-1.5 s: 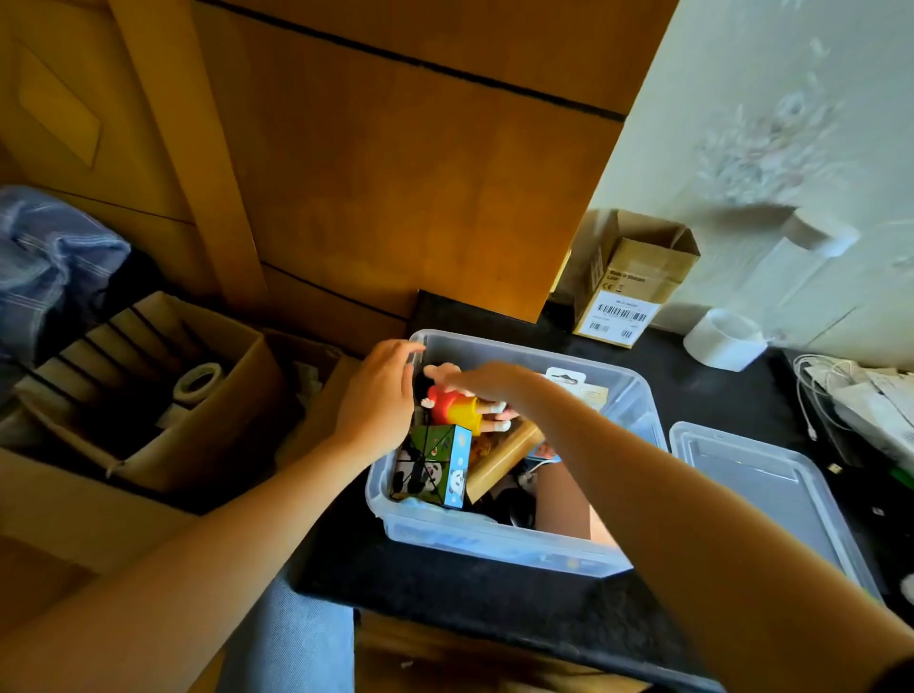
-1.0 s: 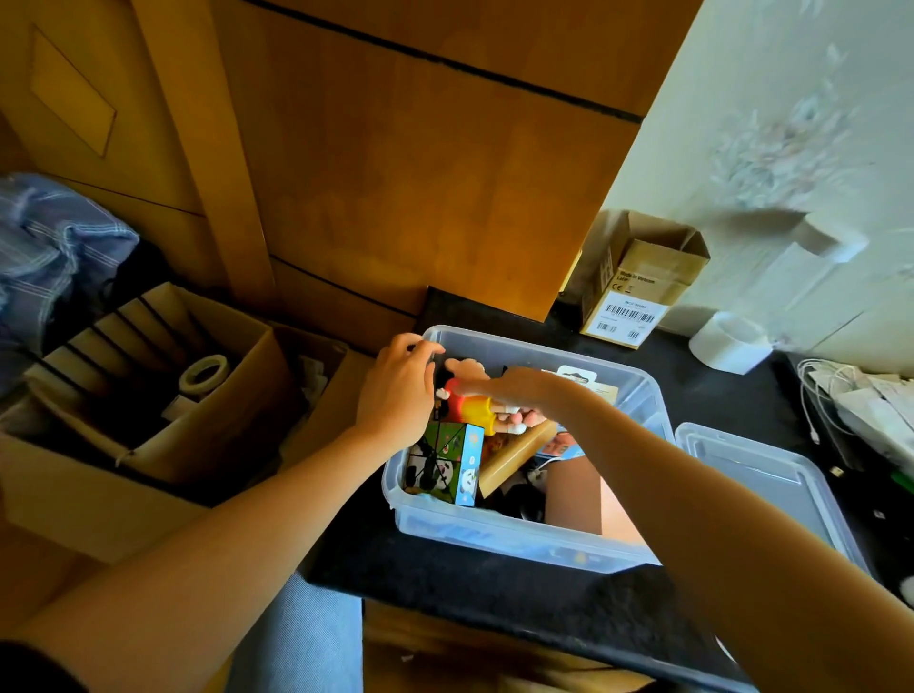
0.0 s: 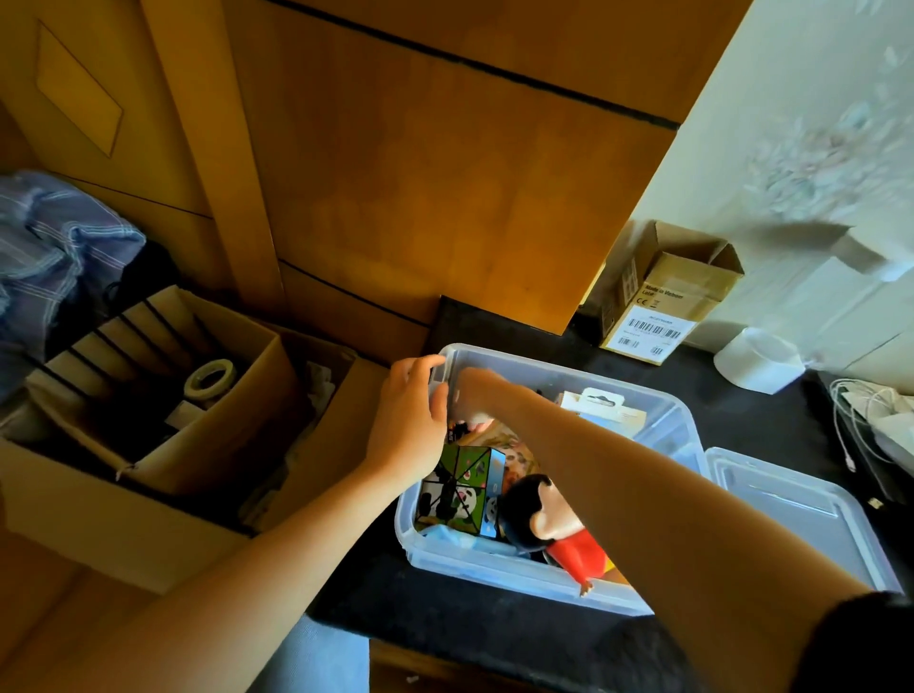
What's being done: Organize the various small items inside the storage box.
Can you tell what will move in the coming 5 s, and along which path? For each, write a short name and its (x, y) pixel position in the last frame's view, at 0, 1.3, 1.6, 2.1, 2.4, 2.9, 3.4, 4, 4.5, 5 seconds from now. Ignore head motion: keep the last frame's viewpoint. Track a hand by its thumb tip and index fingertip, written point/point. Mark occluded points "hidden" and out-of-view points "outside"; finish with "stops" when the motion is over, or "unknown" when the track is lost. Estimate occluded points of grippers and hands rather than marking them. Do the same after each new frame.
cartoon boy doll with red shirt: (561, 534) (561, 534) (575, 540) (546, 469) (508, 447) (509, 438) stops
pink rose box with clear lid: (633, 545) (633, 545) (633, 545) (633, 545) (633, 545) (621, 545) (637, 535) (634, 543) (614, 507) (582, 449)
small battery: hidden (536, 404) (641, 429) (674, 476) (668, 477) (651, 467) (678, 470) (678, 470) (680, 463) hidden
left hand: (435, 377)/(434, 350) (465, 383)/(469, 359) (628, 559)/(595, 511) (612, 483)/(550, 454) (537, 421)/(498, 406) (668, 544)/(607, 502) (668, 571)/(604, 488) (642, 570)/(648, 519) (608, 513)/(599, 395) (578, 474)/(587, 378)
right hand: (455, 412)/(458, 411) (527, 395)/(542, 415) (648, 417)/(627, 426) (691, 456)/(669, 461) (690, 455)/(666, 458) (677, 452)/(657, 452) (707, 459)/(685, 459) (707, 460)/(686, 461) (707, 453)/(687, 452) (640, 486)/(634, 469)

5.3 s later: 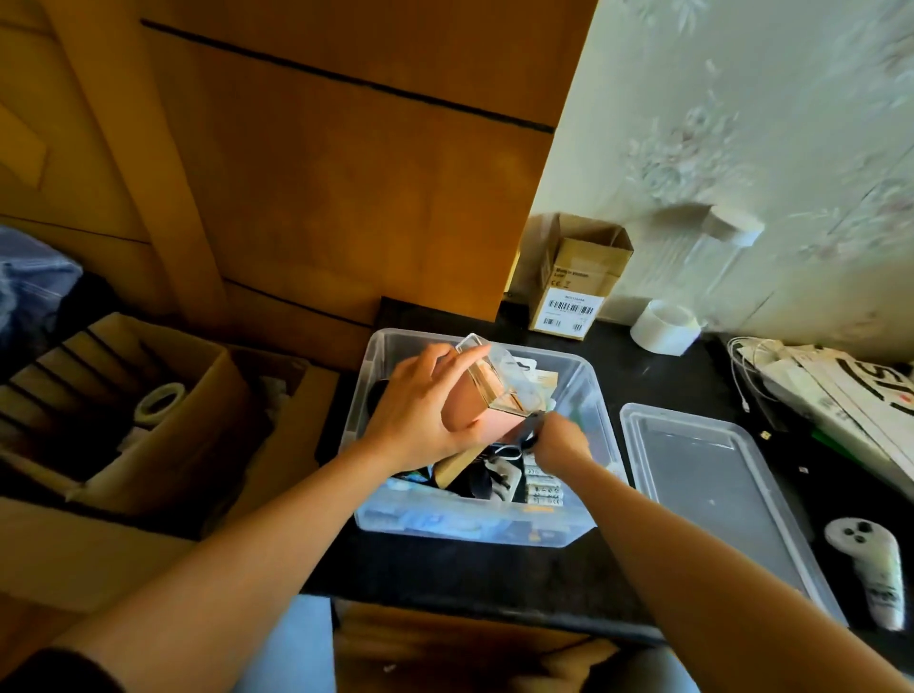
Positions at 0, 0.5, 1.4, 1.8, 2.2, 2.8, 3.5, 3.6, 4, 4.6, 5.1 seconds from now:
cartoon boy doll with red shirt: (429, 396) (429, 396) (429, 396) (429, 396) (429, 396) (431, 397) (490, 434) (489, 446) (495, 467) stops
pink rose box with clear lid: (487, 399) (486, 396) (488, 396) (487, 401) (543, 453) (537, 481) stops
left hand: (488, 421)/(483, 344) (488, 417)/(482, 342) (489, 416)/(480, 343) (492, 419)/(488, 340) (560, 469)/(559, 401) (438, 395)/(427, 356) (484, 441)/(484, 391) (489, 464)/(480, 410) (451, 363)/(458, 366) (377, 342)/(372, 315) (377, 345)/(369, 320)
right hand: (545, 447)/(533, 437) (554, 448)/(553, 436) (537, 446)/(531, 437) (531, 433)/(525, 442) (533, 375)/(529, 400) (547, 399)/(537, 397) (544, 391)/(538, 399) (532, 403)/(521, 410) (504, 367)/(484, 371) (396, 416)/(400, 413) (399, 414)/(400, 403)

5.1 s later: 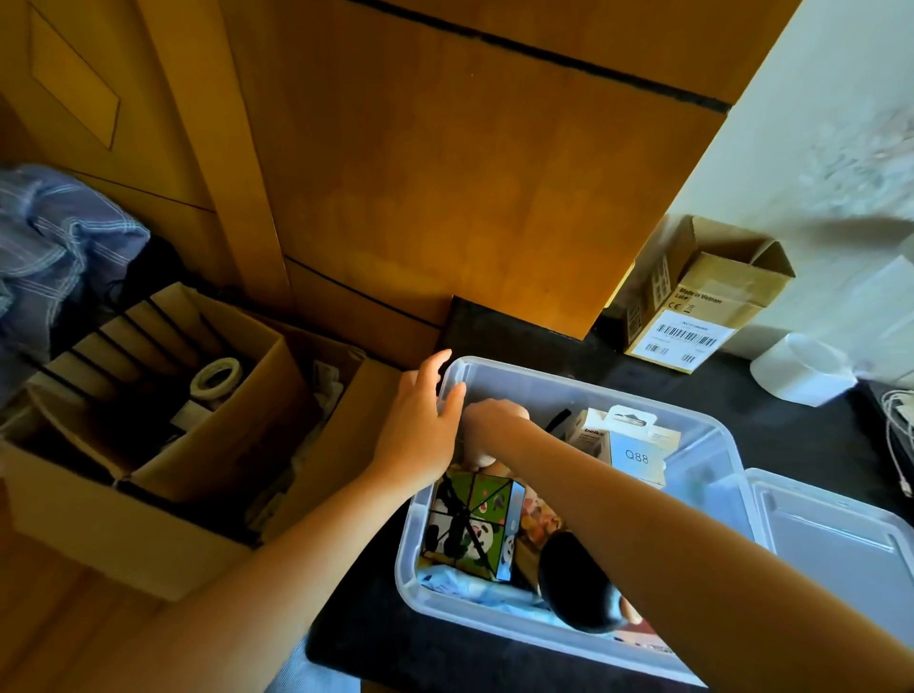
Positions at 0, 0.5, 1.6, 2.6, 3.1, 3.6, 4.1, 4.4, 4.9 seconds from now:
wooden picture frame: (538, 517) (538, 517) (538, 517) (538, 517) (538, 517) (524, 497) (510, 449) (516, 441) (507, 444)
cartoon picture puzzle cube: (473, 523) (473, 523) (473, 523) (484, 462) (485, 464) (514, 462) (514, 434) (514, 415) (514, 380)
small bunch of batteries: hidden hidden hidden (495, 421) (481, 452) hidden hidden hidden hidden
left hand: (456, 378)/(448, 343) (455, 379)/(448, 346) (456, 378)/(451, 352) (456, 377)/(455, 357) (456, 375)/(452, 350) (529, 445)/(536, 423) (526, 446)/(536, 397) (526, 434)/(531, 390) (514, 408)/(504, 373)
right hand: (468, 451)/(468, 436) (470, 432)/(465, 428) (468, 437)/(463, 419) (466, 452)/(486, 430) (471, 448)/(469, 442) (562, 470)/(574, 469) (545, 446)/(559, 471) (545, 453)/(548, 455) (517, 461)/(510, 474)

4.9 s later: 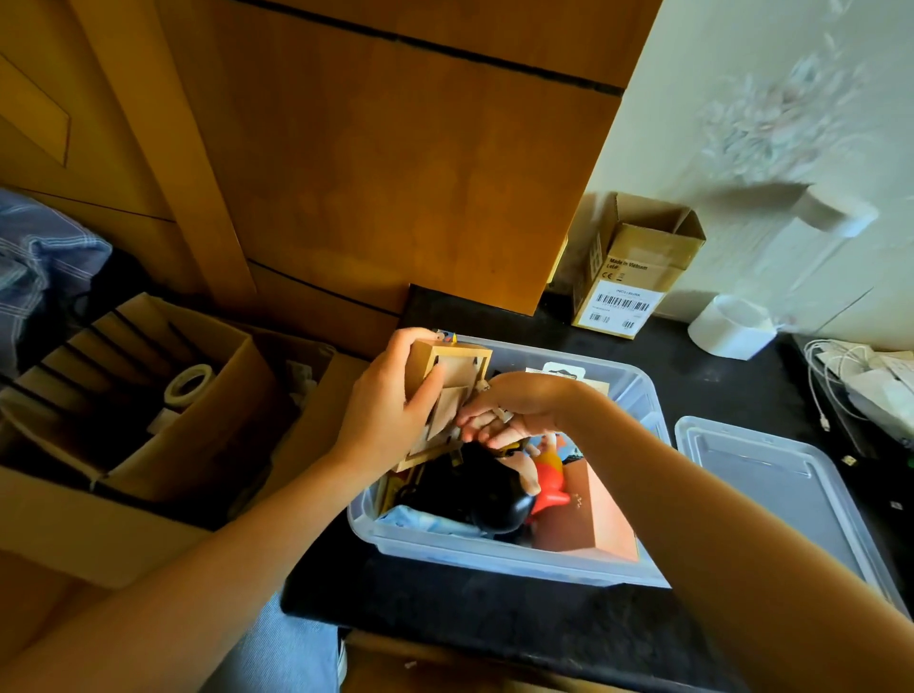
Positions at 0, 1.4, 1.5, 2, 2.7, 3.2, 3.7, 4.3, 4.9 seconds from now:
wooden picture frame: (444, 397) (444, 361) (433, 366) (437, 371) (445, 376) (492, 427) (486, 452) stops
cartoon picture puzzle cube: (444, 339) (438, 308) (420, 313) (428, 331) (432, 334) (479, 387) (491, 392) stops
small bunch of batteries: hidden hidden hidden hidden hidden (565, 417) (611, 428) (630, 444) (637, 446)
left hand: (445, 363)/(436, 334) (445, 368)/(423, 338) (434, 371)/(410, 351) (432, 391)/(410, 364) (441, 395)/(419, 366) (488, 446)/(477, 375) (605, 416)/(592, 393) (637, 458)/(640, 413) (642, 464)/(616, 461)
right hand: (461, 417)/(455, 427) (471, 428)/(477, 428) (470, 431)/(475, 432) (442, 437)/(455, 436) (476, 389)/(493, 405) (564, 400)/(575, 416) (587, 408)/(590, 432) (623, 417)/(603, 416) (626, 415)/(617, 419)

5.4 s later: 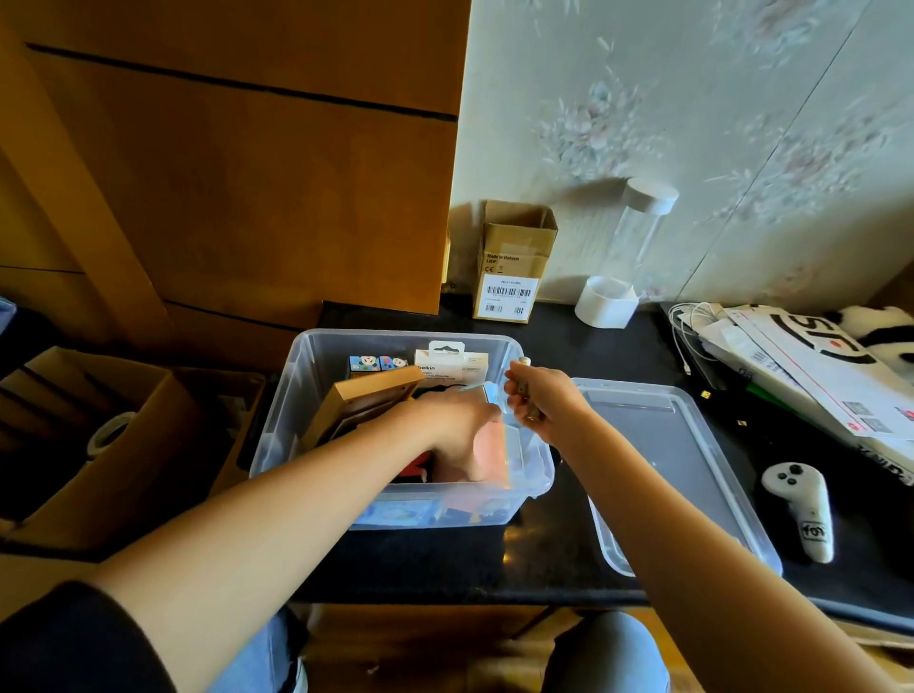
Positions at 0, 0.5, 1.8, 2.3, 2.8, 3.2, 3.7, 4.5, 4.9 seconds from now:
pink rose box with clear lid: (478, 451) (471, 408) (356, 403) (314, 403) stops
small bunch of batteries: (521, 369) (535, 389) (476, 428) (476, 428) (473, 435) stops
left hand: (480, 473)/(503, 416) (483, 414)/(481, 357) (361, 396)/(347, 350) (447, 396)/(444, 355) (450, 381)/(438, 337) (443, 378)/(432, 332) (441, 380)/(430, 333) (432, 382)/(426, 341) (432, 385)/(425, 340)
right hand: (510, 365)/(499, 380) (531, 356)/(523, 372) (461, 405)/(475, 370) (429, 384)/(433, 336) (474, 441)/(488, 440) (493, 428)/(490, 433) (488, 440)/(482, 433) stops

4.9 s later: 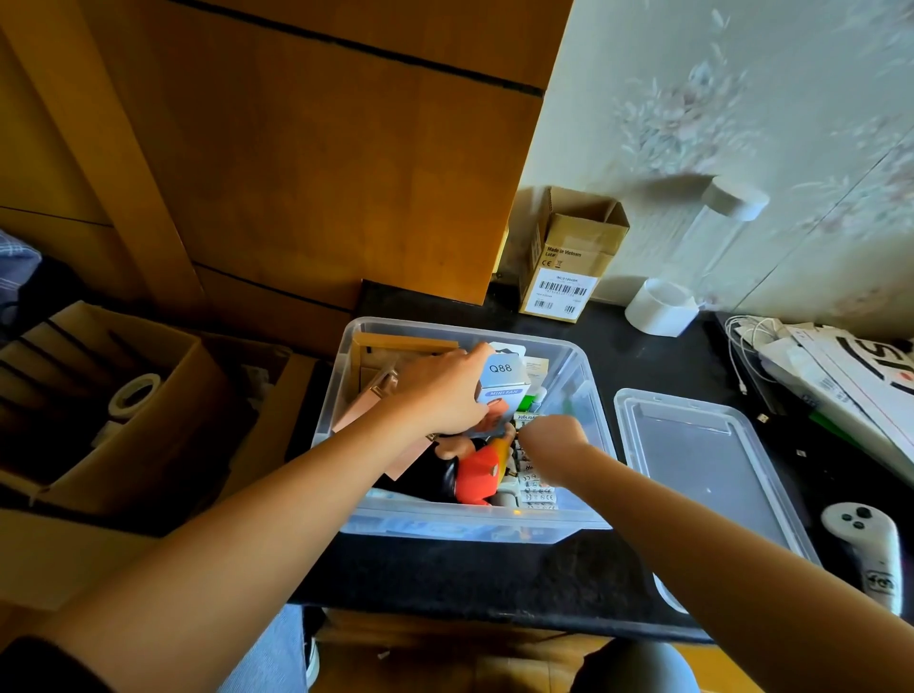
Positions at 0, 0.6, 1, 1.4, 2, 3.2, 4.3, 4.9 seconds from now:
cartoon boy doll with red shirt: (467, 474) (467, 474) (467, 474) (467, 474) (476, 485) (515, 455) stops
pink rose box with clear lid: (374, 407) (374, 407) (374, 407) (402, 435) (401, 447) (402, 426) (389, 454) (389, 454)
wooden picture frame: (396, 354) (396, 354) (396, 354) (396, 354) (396, 354) (396, 354) (411, 381) (402, 384)
light blue Q88 box: (501, 381) (501, 374) (503, 400) (513, 400) stops
left hand: (494, 392)/(489, 342) (495, 389)/(497, 342) (476, 381)/(493, 340) (432, 440)/(418, 364) (460, 446)/(416, 381) (406, 442)/(422, 377) (404, 363)/(420, 356) (431, 423)/(410, 412)
right hand: (542, 447)/(535, 445) (550, 397)/(541, 362) (554, 407)/(561, 383) (463, 448)/(467, 433) (454, 492)/(452, 447) (485, 390)/(479, 398) (444, 408)/(429, 376) (440, 348)/(418, 346)

